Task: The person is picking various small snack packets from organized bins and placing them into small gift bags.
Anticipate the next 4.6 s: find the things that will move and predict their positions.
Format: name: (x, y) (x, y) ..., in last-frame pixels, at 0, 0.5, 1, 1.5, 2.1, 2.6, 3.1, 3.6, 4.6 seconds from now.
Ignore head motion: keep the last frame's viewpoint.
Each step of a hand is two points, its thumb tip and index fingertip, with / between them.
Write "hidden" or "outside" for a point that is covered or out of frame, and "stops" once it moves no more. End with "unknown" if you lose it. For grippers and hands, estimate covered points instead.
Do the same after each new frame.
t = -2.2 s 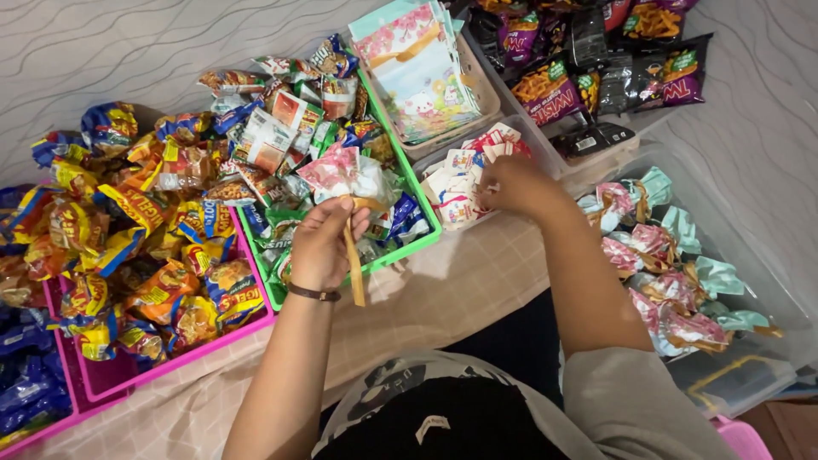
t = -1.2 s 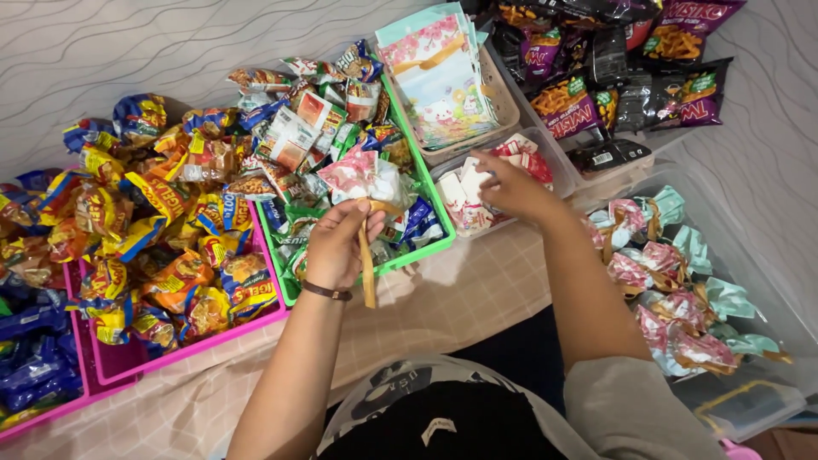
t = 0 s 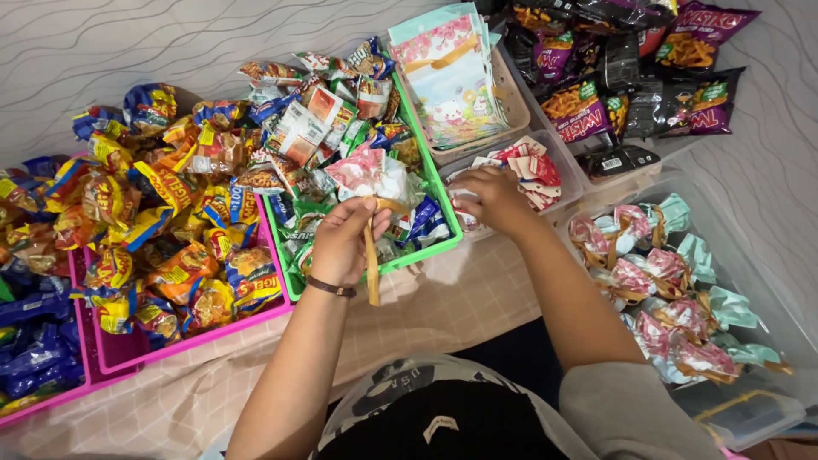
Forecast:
pink and white gift bag with gold ribbon: (374, 180) (373, 181) (372, 181) (376, 184) (372, 192) (373, 188) (372, 186) (381, 189) (389, 196)
red and white gift tag: hidden (483, 194) (504, 198) (440, 269) (403, 242) (391, 239) (392, 237) (397, 240) (398, 250)
left hand: (369, 203)/(370, 202) (367, 203)/(369, 201) (367, 204)/(368, 202) (373, 205)/(374, 203) (382, 212)/(384, 211) (382, 208)/(385, 207) (383, 209)/(378, 205) (385, 219)/(380, 211) (389, 240)/(389, 226)
right hand: (457, 204)/(452, 189) (479, 200)/(481, 194) (503, 176)/(498, 164) (445, 252)/(435, 238) (399, 212)/(388, 216) (392, 226)/(401, 220) (417, 206)/(429, 225) (406, 238)/(401, 230) (420, 237)/(423, 228)

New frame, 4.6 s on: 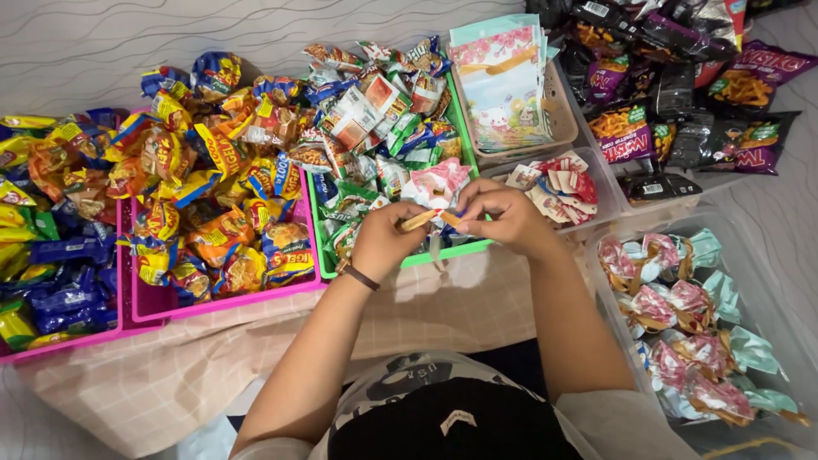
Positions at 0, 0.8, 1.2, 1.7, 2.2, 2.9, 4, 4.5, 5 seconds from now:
pink and white gift bag with gold ribbon: (433, 189) (428, 178) (427, 178) (419, 178) stops
red and white gift tag: (435, 243) (432, 222) (433, 220) (423, 220) (425, 221) (426, 223) (424, 231) stops
left hand: (425, 232)/(427, 219) (400, 202)/(409, 211) (409, 212)/(414, 209) (399, 198)/(410, 197) (411, 202)/(420, 194) (418, 209)/(416, 201) (413, 206)/(420, 194) (425, 225)/(417, 193) (412, 209)/(414, 195)
right hand: (460, 233)/(463, 225) (454, 199)/(456, 204) (443, 202)/(446, 199) (437, 203)/(434, 199) (434, 201)/(434, 190) (429, 199)/(438, 188) (429, 215)/(428, 211) (434, 211)/(427, 208) (425, 214)/(423, 211)

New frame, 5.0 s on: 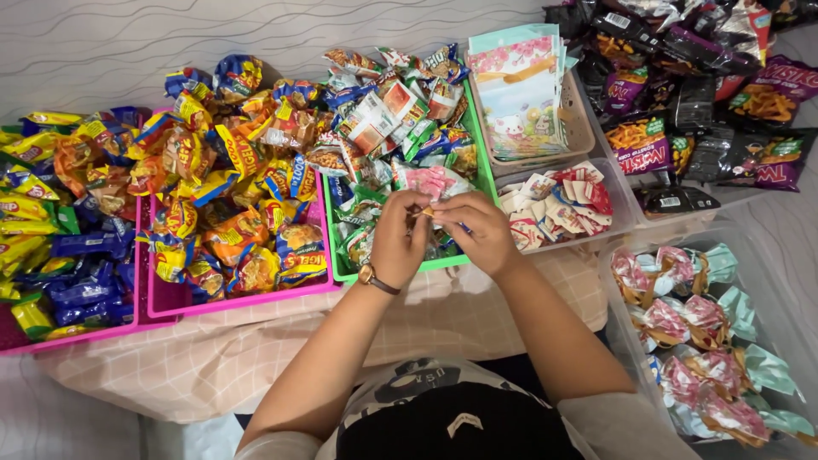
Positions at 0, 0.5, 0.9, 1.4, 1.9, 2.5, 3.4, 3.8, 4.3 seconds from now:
pink and white gift bag with gold ribbon: (433, 187) (436, 185) (433, 181) (428, 183) (429, 186) (440, 196) (584, 202) (799, 258) (814, 406)
red and white gift tag: (434, 235) (432, 231) (430, 227) (430, 226) (430, 223) (436, 231) (584, 242) (750, 280) (784, 418)
left hand: (425, 213)/(428, 199) (430, 216)/(428, 194) (420, 200)/(415, 190) (406, 191)/(398, 189) (394, 189)/(384, 188) (423, 219)/(413, 185) (378, 201)/(365, 174) (367, 207)/(343, 180) (356, 207)/(336, 185)
right hand: (438, 218)/(437, 216) (442, 213)/(439, 212) (443, 210)/(438, 210) (439, 209)/(441, 209) (467, 198)/(470, 202) (439, 201)/(435, 184) (604, 189)/(605, 180) outside outside

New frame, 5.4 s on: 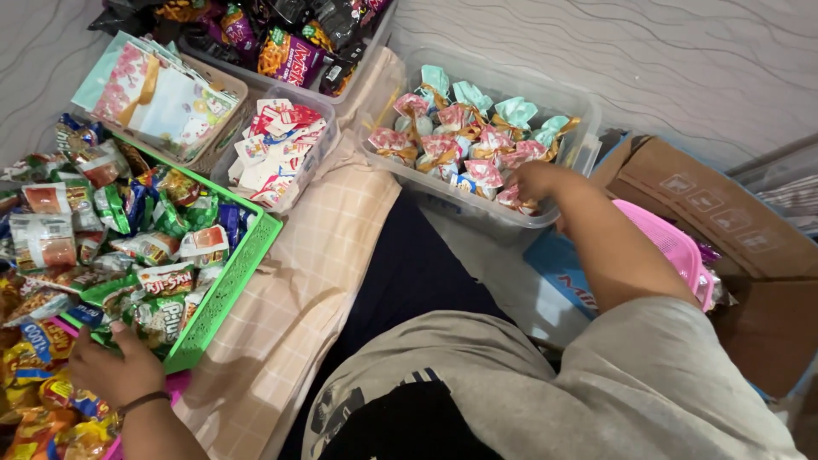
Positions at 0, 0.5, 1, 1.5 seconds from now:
left hand: (117, 326)/(88, 330) (116, 329)/(89, 332) (114, 335)/(84, 335) (125, 352)/(92, 350)
right hand: (526, 199)/(508, 191) (533, 200)/(528, 196) (483, 135)/(465, 134) (291, 93)/(275, 89)

